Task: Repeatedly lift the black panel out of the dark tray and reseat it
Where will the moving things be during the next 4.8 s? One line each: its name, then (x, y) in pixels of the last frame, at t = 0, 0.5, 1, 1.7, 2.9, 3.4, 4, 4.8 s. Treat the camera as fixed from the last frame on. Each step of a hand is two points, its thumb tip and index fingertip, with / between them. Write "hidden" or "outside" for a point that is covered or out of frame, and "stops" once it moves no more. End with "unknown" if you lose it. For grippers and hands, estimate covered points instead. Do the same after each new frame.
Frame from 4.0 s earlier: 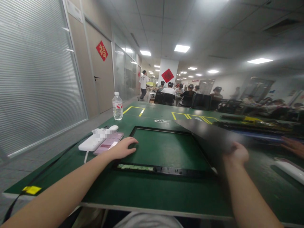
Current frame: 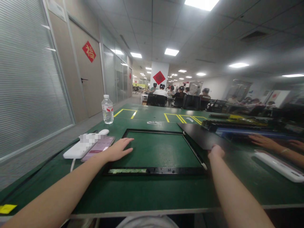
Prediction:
black flat panel: (207, 137) (204, 136) (193, 133) (176, 128) (158, 137) (155, 137) (150, 140) (154, 142)
left hand: (133, 149)/(135, 140) (133, 151)/(134, 146) (133, 151)/(135, 146) (127, 133)/(128, 131) (126, 136)/(123, 135) (120, 138)/(125, 130) (122, 134)/(124, 127) (126, 138)/(125, 131)

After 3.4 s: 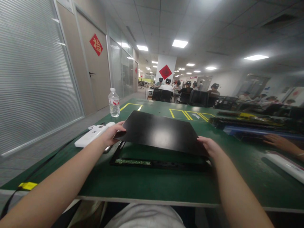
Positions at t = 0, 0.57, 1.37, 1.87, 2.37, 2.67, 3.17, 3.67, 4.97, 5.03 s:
black flat panel: (160, 132) (155, 134) (158, 137) (159, 139) stops
left hand: (126, 130)/(131, 123) (127, 127)/(129, 121) (132, 131)/(130, 124) (132, 133)/(131, 128) (135, 135)/(132, 130) stops
right hand: (196, 141)/(193, 138) (196, 140)/(196, 138) (201, 141)/(200, 139) (201, 142)/(199, 140) (201, 142)/(198, 140) stops

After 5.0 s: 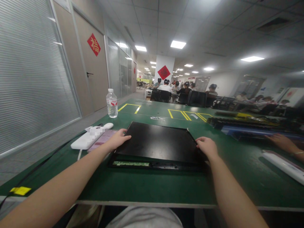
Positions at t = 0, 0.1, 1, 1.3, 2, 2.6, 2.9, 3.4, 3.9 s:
left hand: (133, 137)/(130, 132) (133, 137)/(130, 132) (134, 136)/(130, 131) (133, 136)/(130, 131) (130, 134)/(132, 130) (130, 136)/(131, 135) (130, 139)/(129, 140) stops

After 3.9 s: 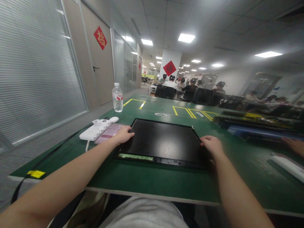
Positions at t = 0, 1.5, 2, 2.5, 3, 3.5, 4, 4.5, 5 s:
left hand: (134, 134)/(133, 133) (139, 143)/(142, 134) (137, 153)/(144, 143) (137, 154)/(145, 144) (138, 155)/(146, 144) (138, 154)/(146, 146) (140, 151)/(145, 143) (137, 139)/(137, 134) (130, 135)/(136, 131)
right hand: (203, 141)/(200, 140) (203, 141)/(200, 141) (198, 142)/(194, 139) (196, 143)/(191, 139) (195, 143)/(190, 139) (195, 143)/(190, 140) (195, 143)/(191, 140) (200, 144)/(197, 141) (202, 146)/(197, 142)

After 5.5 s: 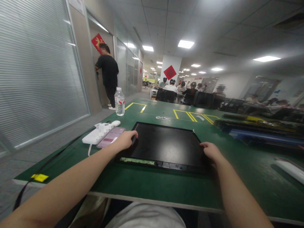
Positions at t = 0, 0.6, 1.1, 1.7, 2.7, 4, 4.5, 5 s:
black flat panel: (165, 142) (166, 142) (165, 140) (165, 138) (165, 140) (171, 127) (193, 131) (207, 134)
left hand: (128, 140)/(137, 138) (128, 139)/(136, 132) (132, 137)/(137, 130) (137, 129)/(135, 125) (138, 137)/(138, 132) (130, 120)/(136, 117) (136, 128)/(138, 127) (137, 142)/(140, 137)
right hand: (206, 151)/(199, 145) (205, 151)/(198, 146) (204, 151)/(199, 146) (204, 150)/(200, 146) (204, 150)/(199, 146) (210, 133)/(208, 133) unknown

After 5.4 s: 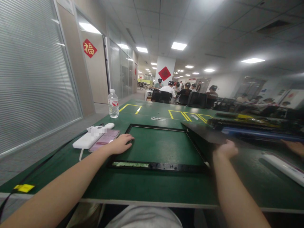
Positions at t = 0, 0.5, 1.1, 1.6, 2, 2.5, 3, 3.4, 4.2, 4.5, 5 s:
black flat panel: (209, 134) (210, 135) (209, 136) (210, 136) (210, 136) (207, 133) (204, 130) (189, 126) (168, 131) (166, 129) (167, 124)
left hand: (132, 144)/(135, 140) (132, 144)/(135, 140) (132, 144)/(135, 140) (123, 143)/(133, 140) (122, 144)/(134, 140) (125, 142)/(134, 140) (128, 140)/(134, 136) (131, 134)/(132, 128) (132, 128)/(133, 125) (132, 130)/(129, 123) (132, 128)/(128, 121)
right hand: (226, 140)/(230, 141) (220, 142)/(223, 141) (216, 144)/(220, 141) (215, 140)/(217, 136) (216, 143)/(219, 139) unknown

